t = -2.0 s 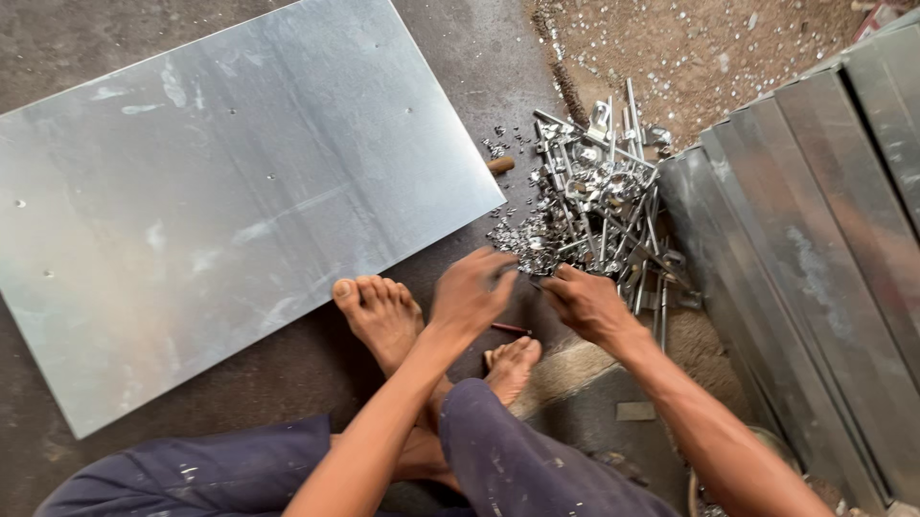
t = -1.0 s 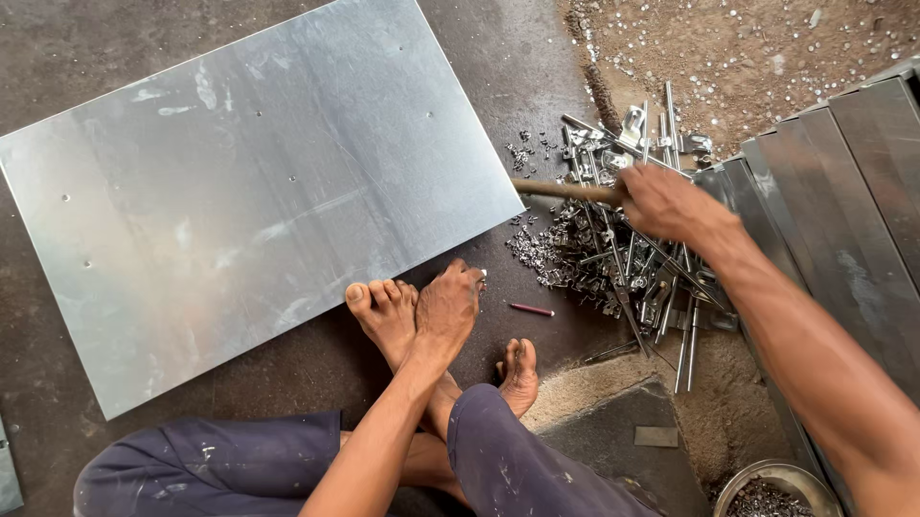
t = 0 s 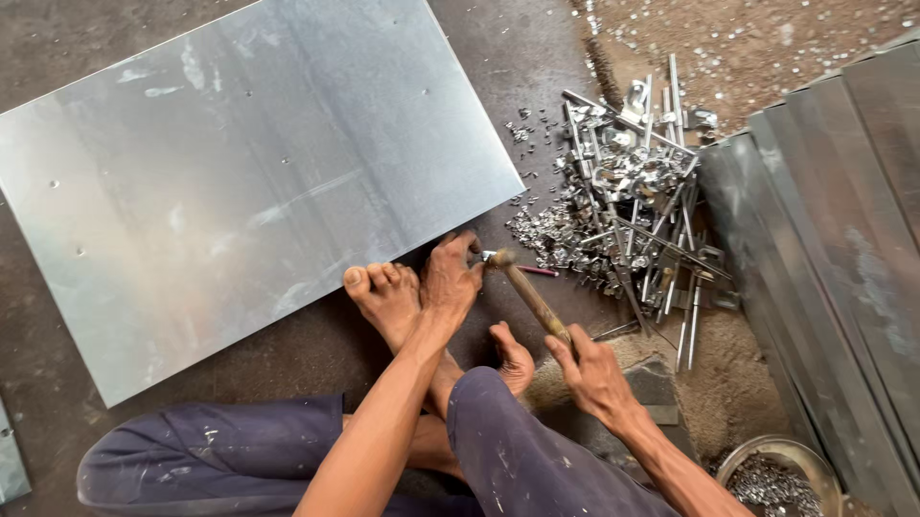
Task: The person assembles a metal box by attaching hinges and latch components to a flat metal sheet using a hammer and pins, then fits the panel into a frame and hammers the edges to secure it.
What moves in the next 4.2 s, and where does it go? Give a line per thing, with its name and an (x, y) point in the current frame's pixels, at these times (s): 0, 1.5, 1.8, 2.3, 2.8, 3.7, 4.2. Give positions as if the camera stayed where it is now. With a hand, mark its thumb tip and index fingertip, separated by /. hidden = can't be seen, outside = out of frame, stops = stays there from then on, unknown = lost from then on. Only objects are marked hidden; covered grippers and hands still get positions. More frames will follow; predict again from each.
wooden-handled hammer: (532, 299) (569, 359) stops
latch rod with hasp: hidden hidden hidden (528, 178) (525, 194) (412, 216) (340, 335)
small metal guide bracket: (486, 257) (516, 280) hidden hidden hidden (302, 260) (350, 354)
small metal guide bracket: hidden hidden (352, 224) (237, 221) (237, 221) (237, 221) (275, 215)
left hand: (487, 264)/(476, 245) (533, 250)/(527, 246) (351, 231)/(352, 204) (460, 300)/(461, 279) (377, 273)/(375, 262) (306, 264)/(292, 249) (249, 230)/(253, 224)
right hand: (557, 343)/(564, 349) (662, 271)/(666, 282) (703, 289)/(697, 289) (548, 212)/(538, 219) (523, 241)/(515, 241) (442, 260)/(432, 273) (373, 321)/(390, 343)

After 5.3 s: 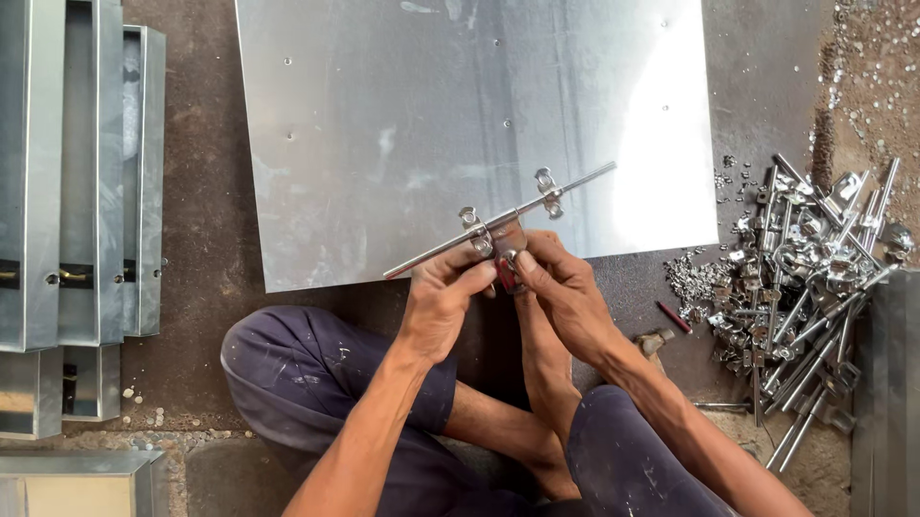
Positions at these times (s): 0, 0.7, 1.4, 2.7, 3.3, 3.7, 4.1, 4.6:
latch rod with hasp: (502, 220) (483, 222) (487, 229) (479, 224) stops
small metal guide bracket: (476, 231) (483, 244) (486, 248) (477, 245) stops
small metal guide bracket: (549, 192) (481, 183) (493, 172) (468, 146) stops
short red pencil: (674, 317) hidden hidden (598, 212) (513, 246) (508, 244) (486, 248) (511, 144)
left hand: (493, 267)/(501, 253) (471, 257)/(471, 238) (490, 169)/(469, 147) (483, 232)/(459, 116) (484, 229)/(466, 133) stops
right hand: (524, 257)/(498, 248) (519, 244)/(505, 212) (532, 246)/(513, 215) (575, 252)/(583, 210) (499, 255)/(499, 235) (496, 256)/(491, 236) (474, 257)/(468, 238) (503, 147)/(503, 141)

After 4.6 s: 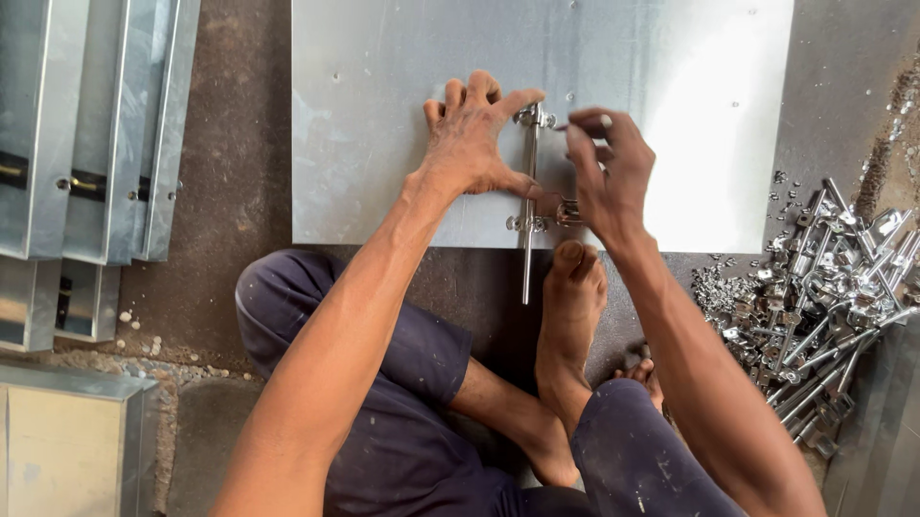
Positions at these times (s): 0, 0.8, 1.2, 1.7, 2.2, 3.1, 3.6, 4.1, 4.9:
latch rod with hasp: (530, 203) (530, 204) (529, 203) (527, 207) (520, 210) (528, 209) (528, 209) (530, 215) (398, 307)
small metal guide bracket: (535, 118) (527, 119) (523, 118) (537, 123) (531, 125) (531, 125) (531, 125) (559, 204) (542, 276)
small metal latch staple: (569, 213) (569, 213) (569, 213) (569, 213) (569, 213) (565, 217) (628, 261) stops
short red pencil: (582, 125) (551, 113) (540, 112) (604, 219) (606, 214) (595, 231) (650, 234) (630, 251) (602, 275)
left hand: (534, 211)/(540, 102) (535, 210)/(537, 91) (532, 204)/(534, 82) (540, 197)/(532, 122) (493, 183)/(489, 180) (563, 238)/(565, 212) (562, 230)/(555, 169) (518, 254)/(546, 213) (394, 169)/(410, 182)
right hand: (576, 127)/(577, 120) (543, 116)/(540, 106) (533, 121)/(529, 107) (608, 220)/(595, 222) (605, 218)/(608, 207) (591, 235)/(597, 223) (640, 253)/(642, 249) (586, 217)/(595, 197) (779, 197)/(755, 229)

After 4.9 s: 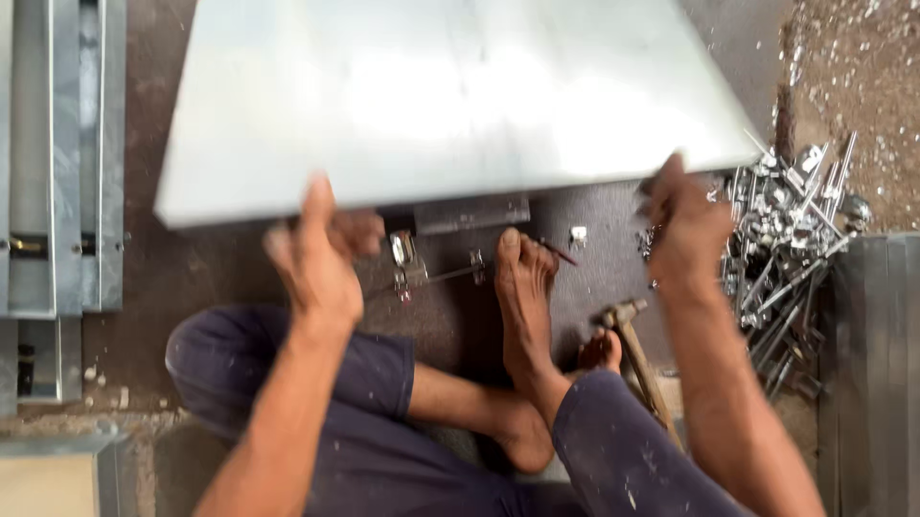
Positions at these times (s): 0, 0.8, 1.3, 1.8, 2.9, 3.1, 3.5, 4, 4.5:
flat metal sheet: (453, 93) (455, 153) stops
wooden-handled hammer: (643, 373) (643, 373) (643, 373) (643, 373) (640, 392) (643, 361) (592, 290) (608, 268) (591, 313)
round-headed steel punch: hidden hidden hidden hidden (459, 225) (461, 224) (469, 226) (457, 223) (473, 239)
left hand: (318, 186)/(341, 199) (465, 303)/(476, 304) (621, 348)/(623, 294) (314, 191)/(305, 160) (467, 233)/(466, 219) (464, 230)/(461, 217) (471, 236)/(467, 225) (469, 233)/(467, 221) (473, 241)/(472, 233)
right hand: (679, 164)/(664, 195) (700, 247)/(702, 240) (711, 390)/(710, 370) (691, 345)/(696, 339) (640, 434)/(665, 429) (650, 422)/(656, 409) (611, 366)/(606, 330) (626, 341)/(620, 330) (605, 354)/(598, 339)

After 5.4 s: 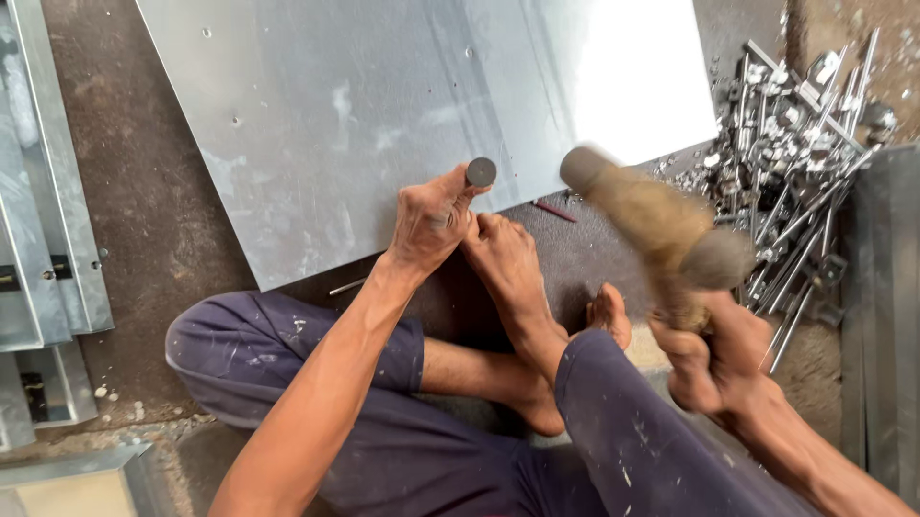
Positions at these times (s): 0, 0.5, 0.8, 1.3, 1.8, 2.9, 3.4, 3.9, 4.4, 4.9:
flat metal sheet: (428, 93) (428, 93) (428, 93) (428, 93) (428, 93) (428, 93) (428, 93) (428, 93) (428, 93) (440, 74)
wooden-handled hammer: (668, 266) (566, 254) (603, 235) (588, 222) (651, 222) (628, 202) (627, 205) (664, 226) (648, 227) (758, 59)
round-headed steel punch: (477, 177) (484, 195) (475, 188) (506, 131) (313, 104) (526, 133) (527, 148) (522, 149) (523, 156) (209, 198)
left hand: (482, 184)/(479, 172) (482, 185)/(480, 184) (476, 169)/(483, 163) (515, 135)/(519, 120) (344, 119)/(335, 106) (529, 145)/(538, 128) (529, 149)/(529, 143) (527, 160)/(528, 147) (533, 164)/(535, 155) (196, 185)/(202, 188)
right hand: (665, 319)/(659, 310) (629, 318)/(623, 304) (630, 292)/(628, 282) (615, 273)/(615, 274) (670, 294)/(664, 287) (647, 276)/(639, 286) (669, 279)/(658, 272) (676, 303)/(674, 312) (673, 301)/(665, 296) (682, 135)/(722, 145)

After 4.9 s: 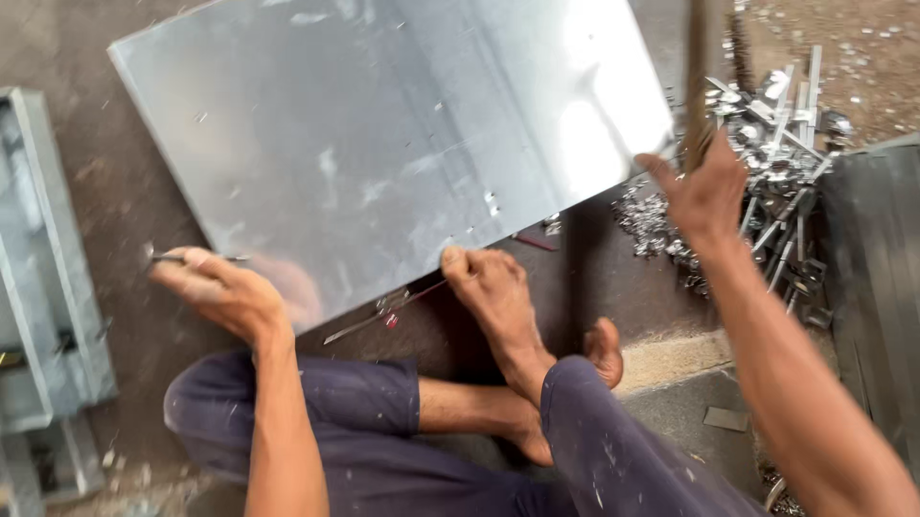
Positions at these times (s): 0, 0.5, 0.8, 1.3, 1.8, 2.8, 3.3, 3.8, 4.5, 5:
flat metal sheet: (395, 126) (378, 154) stops
wooden-handled hammer: (697, 79) (538, 200) (521, 191) (509, 184) (571, 172) (636, 317) (587, 312) (614, 323) stops
round-headed steel punch: (194, 258) (229, 220) (405, 149) (424, 152) (434, 144) (452, 137) (411, 307) (461, 392) stops
left hand: (181, 248)/(188, 249) (219, 217)/(225, 200) (408, 158)/(408, 145) (427, 161)/(422, 148) (442, 153)/(436, 147) (435, 211)/(429, 195) (386, 316)/(393, 303) (396, 302)/(353, 257) (407, 339)/(386, 286) (335, 325)/(338, 302)
right hand: (640, 153)/(681, 159) (563, 267)/(572, 253) (539, 260)/(549, 257) (553, 253)/(567, 266) (591, 257)/(607, 282) (667, 370)/(686, 372) (597, 297)/(601, 275) (552, 176)/(550, 173) (639, 172)/(645, 167) (629, 170)/(631, 164)

